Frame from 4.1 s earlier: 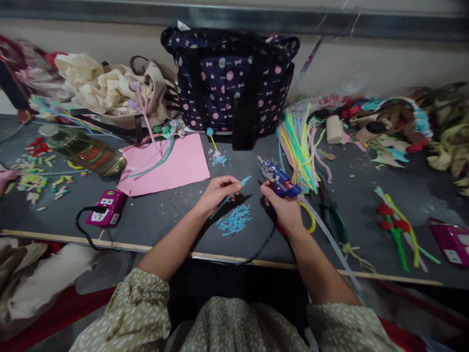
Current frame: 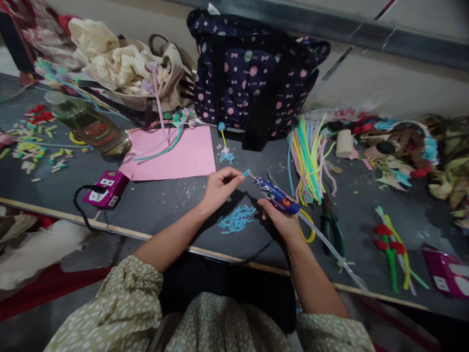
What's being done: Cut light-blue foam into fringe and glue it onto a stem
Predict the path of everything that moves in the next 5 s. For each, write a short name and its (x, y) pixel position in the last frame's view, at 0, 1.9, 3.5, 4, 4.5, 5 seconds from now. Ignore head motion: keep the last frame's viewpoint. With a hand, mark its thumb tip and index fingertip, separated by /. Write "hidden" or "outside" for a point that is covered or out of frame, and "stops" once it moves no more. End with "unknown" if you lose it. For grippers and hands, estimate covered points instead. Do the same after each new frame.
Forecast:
blue hot glue gun: (277, 195) (264, 194) (281, 188) (281, 188) (282, 189) (284, 191)
light-blue stem with fringed tip: (240, 178) (229, 169) (247, 201) (247, 202) (248, 198) (234, 188)
left hand: (246, 177)/(243, 181) (236, 168)/(233, 171) (251, 201)/(248, 203) (250, 201)/(249, 204) (253, 198)/(250, 200) (246, 178)/(243, 180)
right hand: (258, 200)/(263, 206) (256, 203)/(261, 199) (267, 199)/(268, 198) (266, 200)/(268, 197) unknown

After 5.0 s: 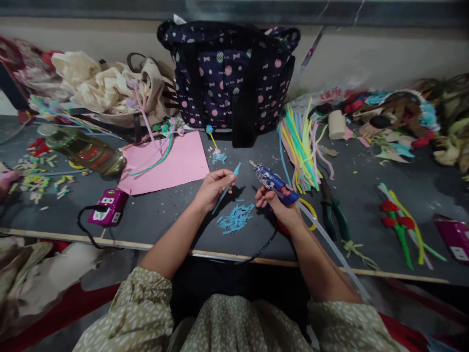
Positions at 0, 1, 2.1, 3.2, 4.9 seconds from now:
blue hot glue gun: (276, 184) (271, 189) (270, 191) (269, 192) (248, 193)
light-blue stem with fringed tip: (226, 189) (228, 188) (228, 189) (228, 188) (210, 163)
left hand: (237, 177)/(235, 179) (236, 177)/(235, 180) (237, 178)/(235, 180) (236, 178)/(235, 181) (214, 162)/(212, 165)
right hand: (264, 192)/(261, 193) (257, 198)/(259, 202) (255, 201)/(259, 205) (254, 201)/(257, 204) (246, 200)/(249, 198)

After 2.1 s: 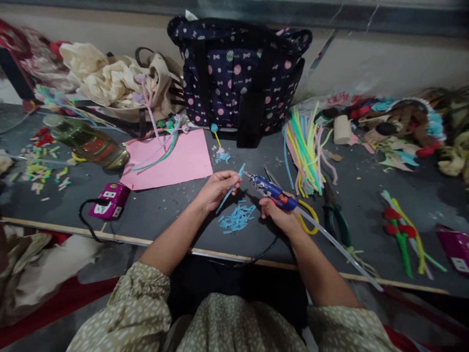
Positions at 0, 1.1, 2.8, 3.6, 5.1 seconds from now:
blue hot glue gun: (273, 193) (272, 194) (251, 193) (271, 182) (289, 179)
light-blue stem with fringed tip: (232, 189) (231, 188) (215, 161) (220, 163) (247, 191)
left hand: (241, 177)/(239, 180) (241, 178)/(239, 180) (219, 161)/(216, 164) (223, 162)/(223, 164) (250, 189)/(249, 192)
right hand: (258, 201)/(262, 206) (258, 202)/(260, 205) (249, 201)/(251, 199) (258, 191)/(261, 187) (267, 184)/(271, 183)

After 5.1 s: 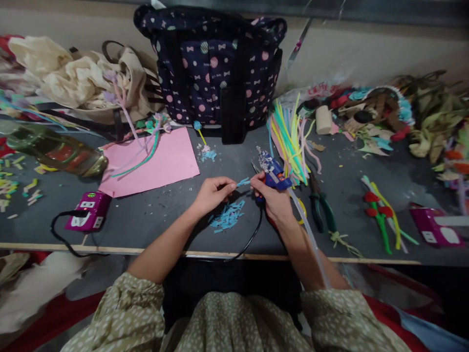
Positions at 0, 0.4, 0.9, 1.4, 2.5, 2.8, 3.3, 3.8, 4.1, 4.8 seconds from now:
blue hot glue gun: (273, 173) (271, 172) (270, 172) (270, 172) (261, 177) (252, 182) (238, 195) (247, 188) (262, 177) (252, 183)
light-blue stem with fringed tip: (234, 189) (234, 188) (233, 189) (233, 189) (216, 179) (215, 171) (205, 163) (206, 163) (215, 169) (219, 172)
left hand: (237, 186)/(237, 189) (238, 187)/(237, 190) (238, 187)/(237, 191) (238, 188)/(237, 192) (224, 172)/(222, 174) (219, 169)/(219, 172) (208, 162)/(209, 167) (208, 163)/(209, 167) (218, 168)/(217, 172) (223, 171)/(221, 175)
right hand: (252, 180)/(257, 179) (251, 180)/(257, 179) (250, 181)/(255, 180) (250, 181)/(255, 180) (246, 184)/(249, 183) (243, 194)/(246, 190) (236, 208)/(241, 203) (239, 200)/(243, 196) (246, 188)/(248, 186) (242, 194)/(244, 192)

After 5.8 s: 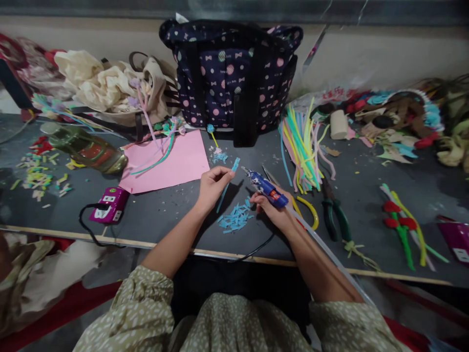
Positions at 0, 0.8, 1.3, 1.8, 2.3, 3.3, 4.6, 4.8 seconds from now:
blue hot glue gun: (267, 190) (267, 190) (267, 192) (265, 192) (265, 193) (265, 193) (255, 189) (255, 188)

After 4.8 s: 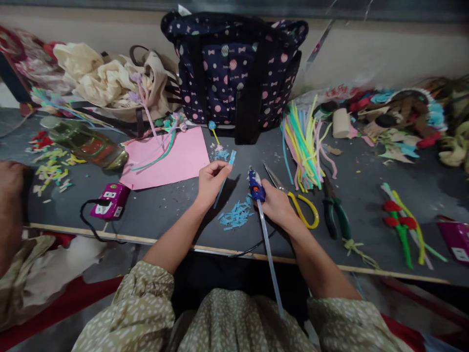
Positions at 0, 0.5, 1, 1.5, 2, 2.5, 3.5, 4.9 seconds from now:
blue hot glue gun: (256, 186) (274, 177) (273, 178) (276, 177) (276, 177) (280, 175) stops
light-blue stem with fringed tip: (226, 177) (229, 179) (241, 190) (242, 189) (242, 189) (240, 189) (242, 189) (244, 192)
small light-blue strip: (248, 198) (256, 186) (254, 190) hidden hidden hidden (259, 185) (258, 186)
left hand: (233, 166)/(231, 170) (236, 171)/(235, 174) (249, 188)/(249, 190) (249, 188)/(249, 189) (249, 188)/(248, 189) (248, 185)/(249, 187) (249, 188)/(246, 191) (250, 191)/(248, 195)
right hand: (256, 199)/(258, 193) (259, 189)/(264, 186) (256, 189)/(261, 189) (257, 188)/(262, 186) (257, 187)/(262, 186) (259, 186)/(263, 187) (268, 182)/(272, 184) (266, 185)/(269, 185)

